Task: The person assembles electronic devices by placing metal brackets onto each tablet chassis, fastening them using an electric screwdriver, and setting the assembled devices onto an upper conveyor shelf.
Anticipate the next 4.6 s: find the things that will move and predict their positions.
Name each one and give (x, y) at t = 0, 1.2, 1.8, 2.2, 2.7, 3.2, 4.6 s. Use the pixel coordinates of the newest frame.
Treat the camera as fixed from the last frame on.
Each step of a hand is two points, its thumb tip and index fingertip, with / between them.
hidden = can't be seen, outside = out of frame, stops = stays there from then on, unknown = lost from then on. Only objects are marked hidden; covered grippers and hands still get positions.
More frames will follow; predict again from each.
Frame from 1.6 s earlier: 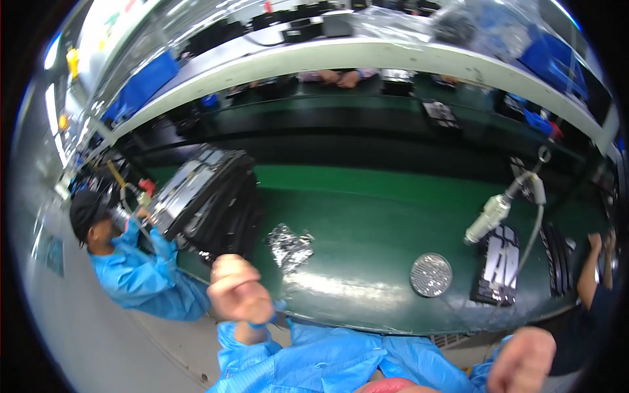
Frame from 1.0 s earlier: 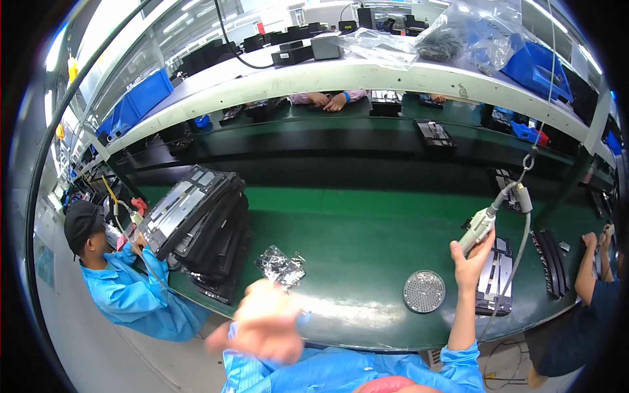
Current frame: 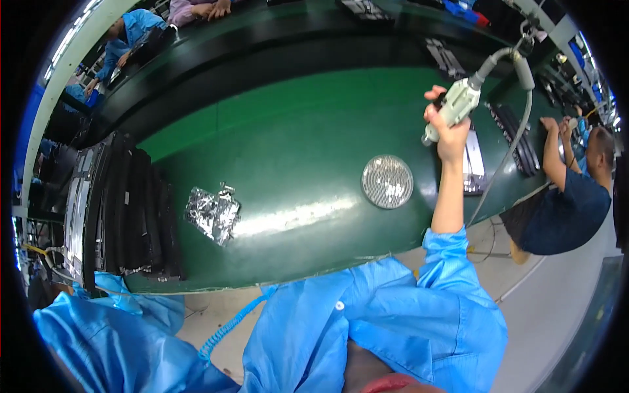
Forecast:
white electric screwdriver: (455, 106) hidden (516, 126) (477, 101) (477, 101) (452, 93) (449, 142)
black and silver tablet chassis: (470, 162) (470, 162) (471, 148) (473, 147) (465, 163) (333, 231) (306, 181)

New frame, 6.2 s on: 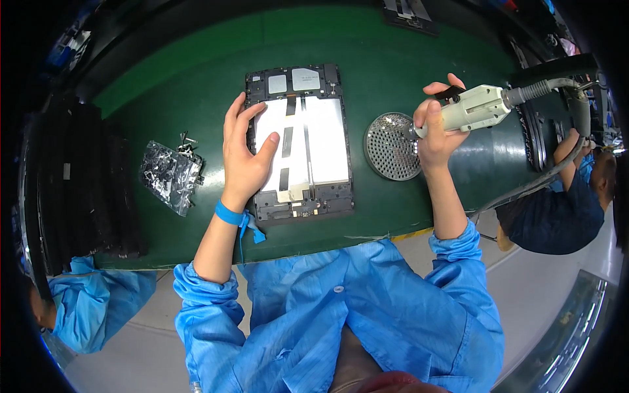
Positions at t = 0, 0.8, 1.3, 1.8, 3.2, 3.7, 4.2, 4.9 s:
white electric screwdriver: (470, 110) (469, 83) (443, 48) (461, 45) (467, 47) (465, 47) (464, 47) (459, 46)
clear plastic bag of metal brackets: (170, 176) (170, 176) (177, 177) (161, 159) (146, 168) stops
small metal bracket: hidden hidden hidden hidden hidden hidden (225, 173) (267, 87)
left hand: (274, 135)/(265, 106) (205, 142)/(206, 135) (162, 133)/(161, 128) (141, 158)/(122, 159) (208, 157)/(205, 153) (210, 165)/(206, 153) (220, 177)/(221, 166) (260, 86)/(260, 83)
right hand: (432, 100)/(449, 77) (412, 72)/(425, 36) (361, 24)/outside (403, 16)/outside (415, 18)/outside unknown

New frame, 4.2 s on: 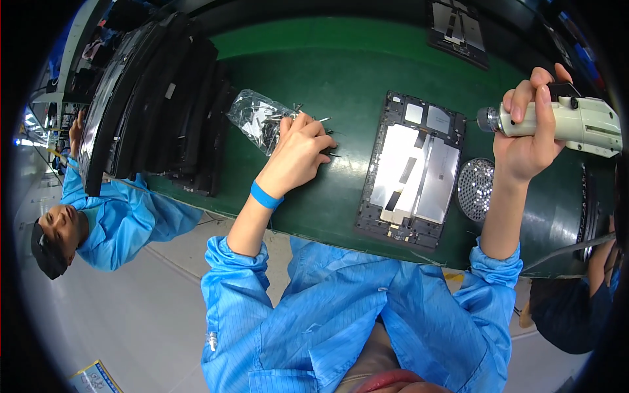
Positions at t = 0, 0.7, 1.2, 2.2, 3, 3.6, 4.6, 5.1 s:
white electric screwdriver: (562, 122) (565, 120) (564, 114) (434, 89) (434, 86) (428, 81) (594, 116) hidden
black and silver tablet chassis: (412, 171) (412, 171) (412, 171) (412, 171) (412, 171) (412, 171) (412, 171) (432, 123)
small metal bracket: (332, 154) (393, 93) (393, 94) (388, 123) (389, 120) (388, 120) hidden hidden
left hand: (326, 155)/(331, 147) (387, 89)/(387, 86) (387, 93)/(386, 88) (381, 122)/(385, 120) (379, 119)/(385, 119) (381, 119)/(385, 117) (356, 211)/(342, 206) (396, 145)/(377, 114)
right hand: (542, 96)/(552, 65) (534, 92)/(547, 62) (532, 87)/(543, 57) (381, 91)/(395, 63) (389, 86)/(403, 57) (379, 88)/(389, 59) unknown

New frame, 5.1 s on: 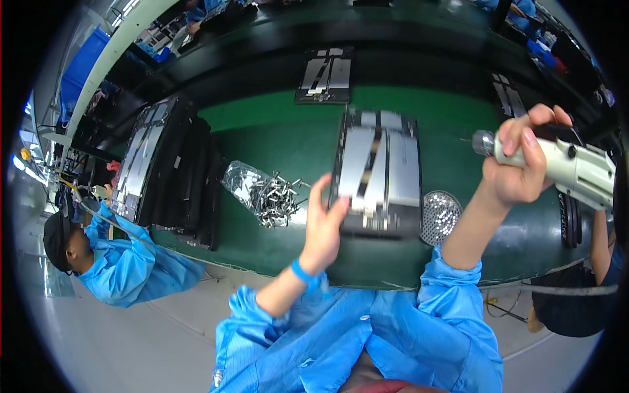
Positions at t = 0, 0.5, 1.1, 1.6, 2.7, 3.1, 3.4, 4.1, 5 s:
white electric screwdriver: (560, 164) (570, 165) (571, 163) (572, 168) (505, 177) (489, 193) (478, 186) (464, 187) (459, 190)
black and silver tablet chassis: (377, 174) (318, 108) (142, 144) stops
black and silver tablet chassis: (325, 75) (325, 75) (325, 75) (311, 75) (341, 73) (353, 213) (354, 239) (357, 228) (359, 230)
left hand: (345, 198)/(331, 175) (251, 135)/(249, 110) (90, 184)/(86, 172) (296, 91)/(271, 95) (333, 66)/(331, 66) (314, 210)/(311, 202) (328, 263)/(308, 230) (316, 259)/(298, 228) (330, 237)/(321, 209)
right hand: (533, 139)/(554, 102) (555, 139)/(568, 118) (555, 137)/(572, 116) (550, 139)/(571, 118) (474, 179)/(484, 156) (452, 192)/(469, 166) (438, 187)/(453, 162) (423, 190)/(438, 165) (419, 195)/(435, 161)

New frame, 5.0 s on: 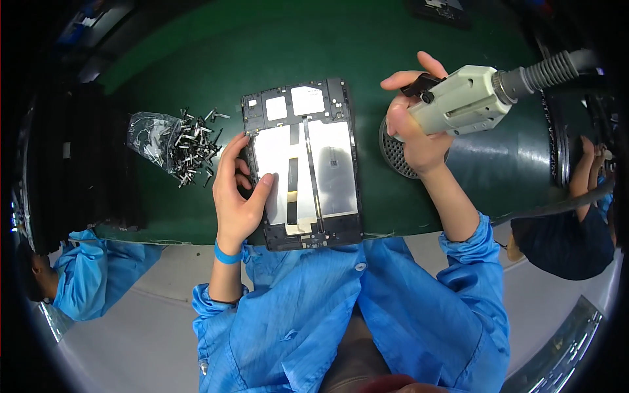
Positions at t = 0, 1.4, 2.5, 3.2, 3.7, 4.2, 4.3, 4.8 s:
white electric screwdriver: (457, 102) (470, 13) outside (296, 68) (283, 75) (285, 77) (284, 76) (281, 83)
black and silver tablet chassis: (303, 164) (304, 185) stops
small metal bracket: hidden (218, 145) (273, 93) (279, 123) stops
left hand: (266, 179)/(247, 143) (211, 149)/(210, 141) (267, 94)/(268, 87) (261, 122)/(272, 118) (264, 117)/(272, 115) (263, 118)/(273, 114) (262, 120)/(273, 116) (260, 124)/(271, 120)
right hand: (391, 106)/(415, 56) outside outside (247, 94)/(263, 34) (246, 94)/(263, 40) (248, 95)/(261, 42) (249, 97)/(258, 44) (244, 106)/(247, 59)

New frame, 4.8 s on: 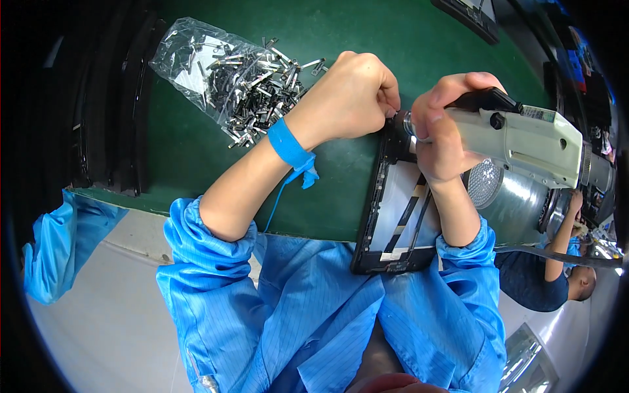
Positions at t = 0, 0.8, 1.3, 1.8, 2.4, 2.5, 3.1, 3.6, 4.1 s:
white electric screwdriver: (511, 140) (600, 152) (617, 222) (609, 240) (554, 190) (554, 191) (548, 180) (545, 175) (548, 187)
black and silver tablet chassis: (401, 198) (401, 198) (448, 72) outside hidden hidden hidden hidden hidden
black and silver tablet chassis: (469, 15) (469, 15) (469, 15) (469, 15) outside outside (389, 148) (399, 157) (400, 160)
left hand: (375, 106)/(390, 108) (371, 268)/(341, 215) (293, 108)/(268, 65) outside outside outside (378, 196)/(358, 153) (378, 200)/(380, 159) (385, 200)/(383, 160)

